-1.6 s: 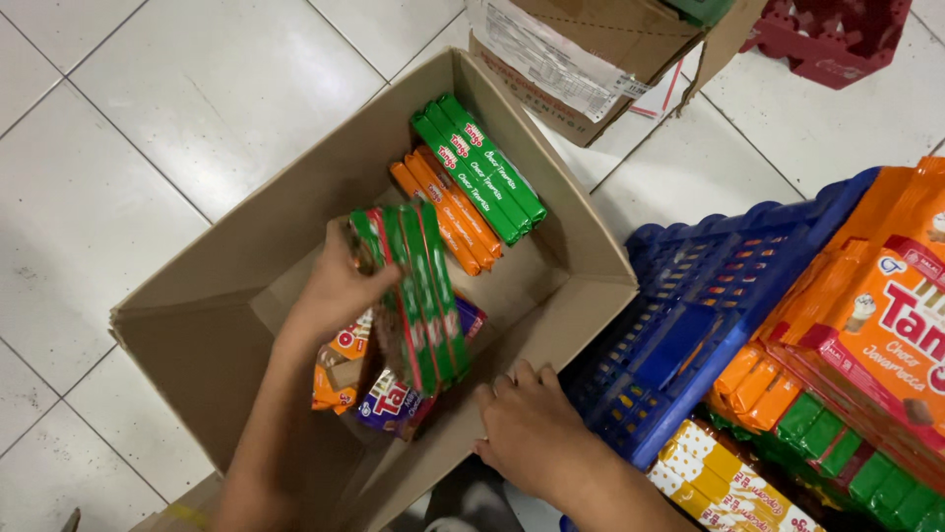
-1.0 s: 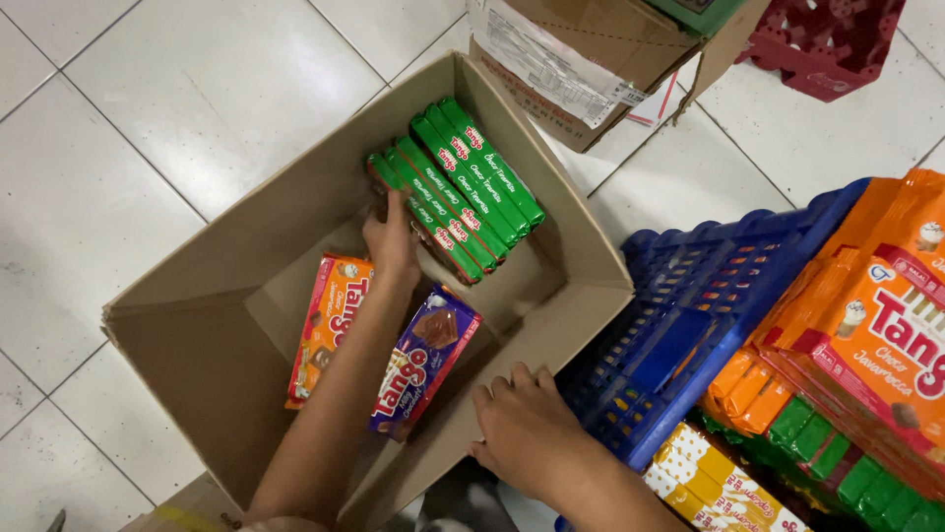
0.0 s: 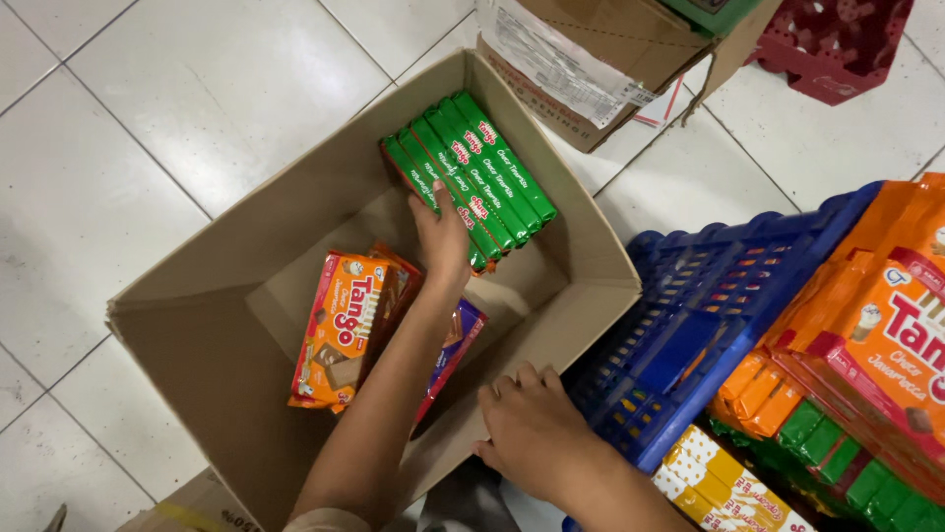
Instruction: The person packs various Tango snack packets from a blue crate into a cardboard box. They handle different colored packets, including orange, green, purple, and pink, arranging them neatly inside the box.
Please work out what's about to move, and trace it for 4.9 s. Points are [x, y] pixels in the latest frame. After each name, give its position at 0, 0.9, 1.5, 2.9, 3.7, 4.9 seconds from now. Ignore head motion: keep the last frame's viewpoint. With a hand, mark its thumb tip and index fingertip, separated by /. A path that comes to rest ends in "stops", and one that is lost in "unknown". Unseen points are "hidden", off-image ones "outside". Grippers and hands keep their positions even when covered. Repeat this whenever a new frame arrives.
bunch of orange Tango packets: [343, 328] [375, 321] [380, 265] [417, 238] stops
bunch of orange Tango packets: [396, 288] [396, 288] [396, 288] [396, 288] [396, 288] [331, 312]
left hand: [434, 184]/[408, 196] [391, 319]/[314, 246] [365, 234]/[352, 237] [383, 212]/[389, 219] [431, 263]/[400, 277] [423, 263]/[399, 253]

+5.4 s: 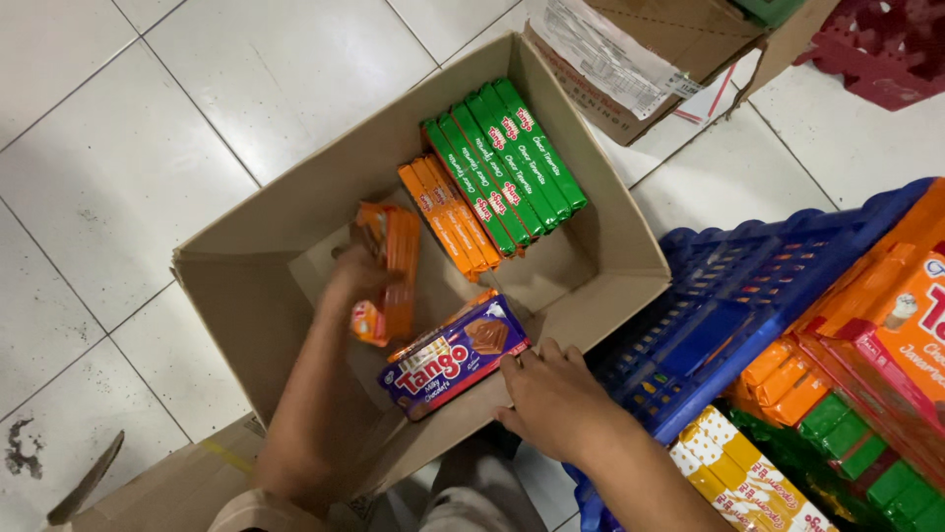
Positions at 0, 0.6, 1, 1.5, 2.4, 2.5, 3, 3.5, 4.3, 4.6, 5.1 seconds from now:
bunch of orange Tango packets: [387, 273] [412, 234] [413, 233] [410, 239] [410, 239] [410, 239] [410, 239] [410, 239] [410, 239] [410, 239] hidden
bunch of purple Tango packets: [452, 356] [452, 356] [452, 356] [456, 336] [436, 209] stops
bunch of orange Tango packets: [440, 324] [440, 324] [440, 324] [440, 324] [440, 324] [440, 324] [440, 324] [460, 337] [435, 343] [387, 352] [397, 228]
left hand: [402, 281]/[361, 229] [406, 237]/[407, 231] [423, 241]/[406, 249] [483, 381]/[465, 291] [428, 209]/[426, 211] [430, 203]/[429, 203] [433, 198]/[432, 196] [460, 352]/[437, 333] [425, 338]/[418, 330] [359, 381]/[371, 330] [401, 249]/[392, 245]

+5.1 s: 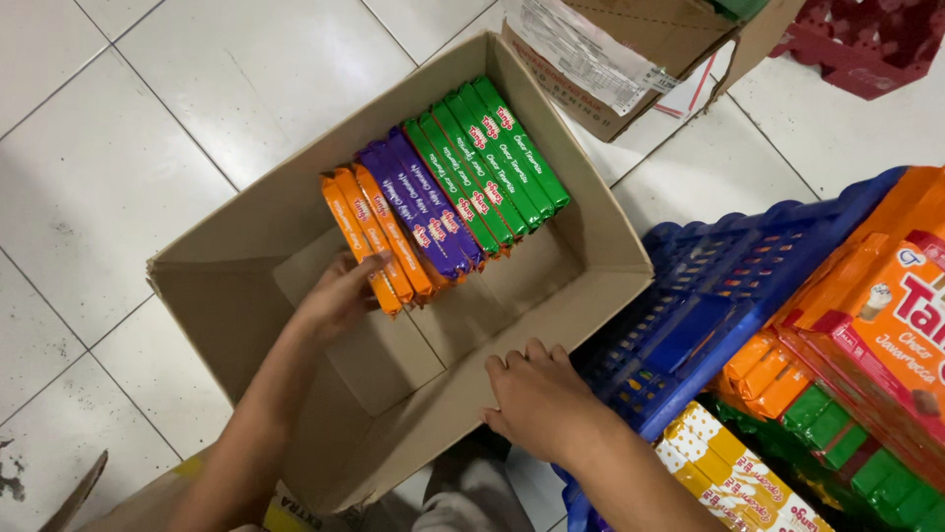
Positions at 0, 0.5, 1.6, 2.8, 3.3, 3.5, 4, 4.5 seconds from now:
bunch of orange Tango packets: [375, 236] [381, 232] [384, 248] [338, 342] stops
bunch of orange Tango packets: [893, 318] [893, 318] [886, 354] [551, 379] [349, 266] [408, 230] [423, 230] [409, 320]
left hand: [384, 256]/[376, 252] [397, 244]/[394, 235] [448, 294]/[373, 264] [519, 388]/[487, 290] [336, 247]/[302, 222] [380, 201]/[354, 204] [417, 222]/[356, 200] [595, 473]/[597, 377]
right hand: [481, 416]/[500, 381] [480, 415]/[499, 380] [868, 475]/outside [581, 503]/[699, 496] [774, 493]/[852, 474] [878, 517]/outside outside outside

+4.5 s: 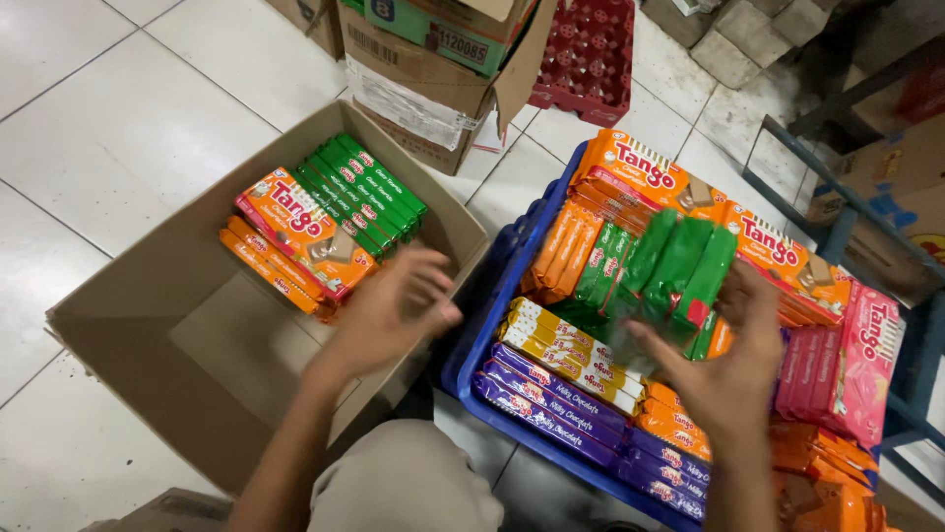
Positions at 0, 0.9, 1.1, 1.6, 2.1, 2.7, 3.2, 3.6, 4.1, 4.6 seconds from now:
bunch of green Tango packets: [676, 281] [319, 261] [191, 290] [241, 346] [257, 350] [260, 321] stops
bunch of orange Tango packets: [654, 185] [654, 185] [654, 185] [654, 185] [653, 186] [415, 281] [210, 332] [245, 352] [225, 366] [236, 361]
bunch of orange Tango packets: [787, 263] [787, 263] [787, 263] [787, 263] [787, 263] [787, 263] [740, 250] [736, 248] [612, 291] [399, 328]
left hand: [450, 311]/[441, 261] [316, 290]/[269, 236] [218, 297]/[148, 299] [267, 345]/[196, 344] [269, 331]/[215, 332] [403, 312]/[351, 258] [196, 297]/[161, 306] [218, 324]/[223, 335] [251, 315]/[206, 329] [362, 332]/[333, 279]
right hand: [635, 327]/[724, 261] [446, 280]/[449, 213] [557, 260]/[561, 217] [642, 250]/[703, 185] [639, 243]/[695, 174] [485, 375]/[550, 265] [724, 303]/[767, 251] [724, 284]/[728, 269] [600, 334]/[670, 269] [437, 370]/[469, 268]

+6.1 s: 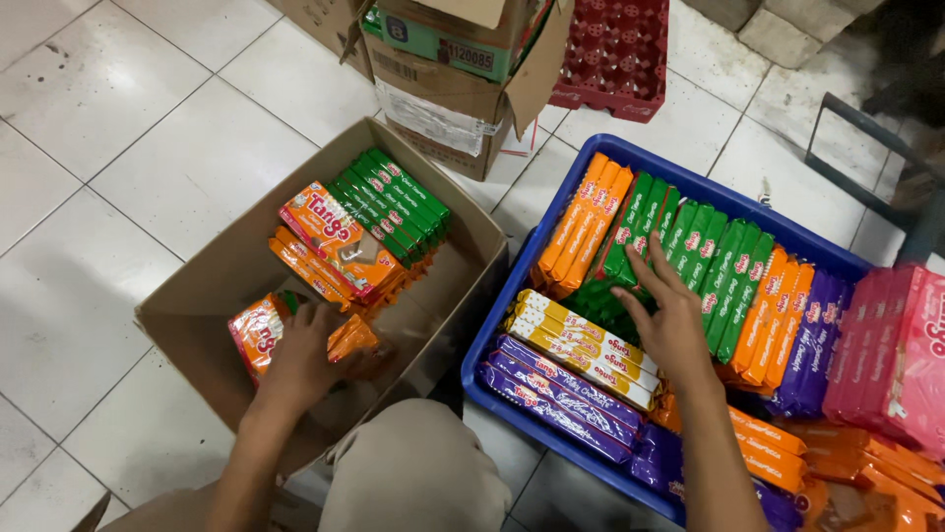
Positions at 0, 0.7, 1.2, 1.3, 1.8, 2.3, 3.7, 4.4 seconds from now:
bunch of orange Tango packets: [340, 241] [340, 241] [340, 241] [340, 241] [340, 241] [340, 241] [342, 234] [394, 269]
bunch of green Tango packets: [638, 229] [686, 251] [457, 217] [440, 217] [440, 262] [435, 267] [388, 270] [388, 270]
left hand: [362, 357]/[343, 313] [559, 264]/[577, 269] [466, 236]/[409, 172] [458, 245]/[408, 191] [451, 290]/[422, 252] [431, 269]/[424, 262] [375, 243]/[313, 206] [382, 289]/[420, 252]
right hand: [615, 292]/[622, 248] [765, 322]/[773, 288] [672, 323]/[664, 271] [688, 314]/[680, 269] [654, 305]/[646, 280] [592, 315]/[593, 293] [588, 307]/[589, 291] [588, 308]/[588, 291]

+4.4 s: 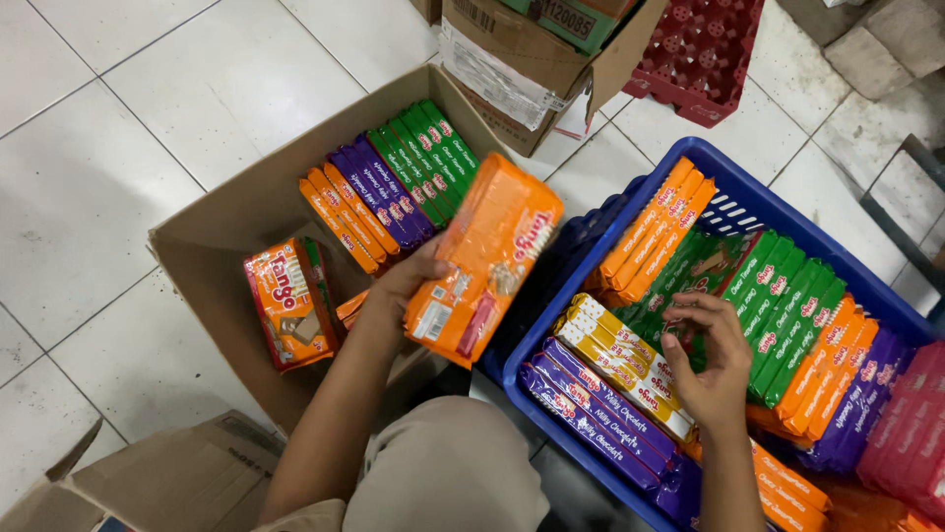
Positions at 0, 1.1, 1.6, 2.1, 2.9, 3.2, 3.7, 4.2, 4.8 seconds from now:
bunch of orange Tango packets: [483, 259] [467, 281] [479, 267] [488, 261] [485, 266] [479, 251] [486, 250] [494, 260] [490, 261]
left hand: [450, 271]/[489, 233] [484, 275]/[474, 270] [490, 289]/[465, 249] [507, 268]/[470, 246] [508, 268]/[505, 237] [505, 251]/[497, 235] [458, 280]/[426, 257] [455, 277]/[411, 271] [476, 280]/[407, 288]
right hand: [664, 333]/[669, 314] [659, 337]/[660, 321] [654, 341]/[657, 322] [654, 340]/[657, 321] [653, 346]/[653, 328] [643, 342]/[645, 326] [637, 341]/[635, 324] [639, 347]/[640, 329] [633, 346]/[632, 329]

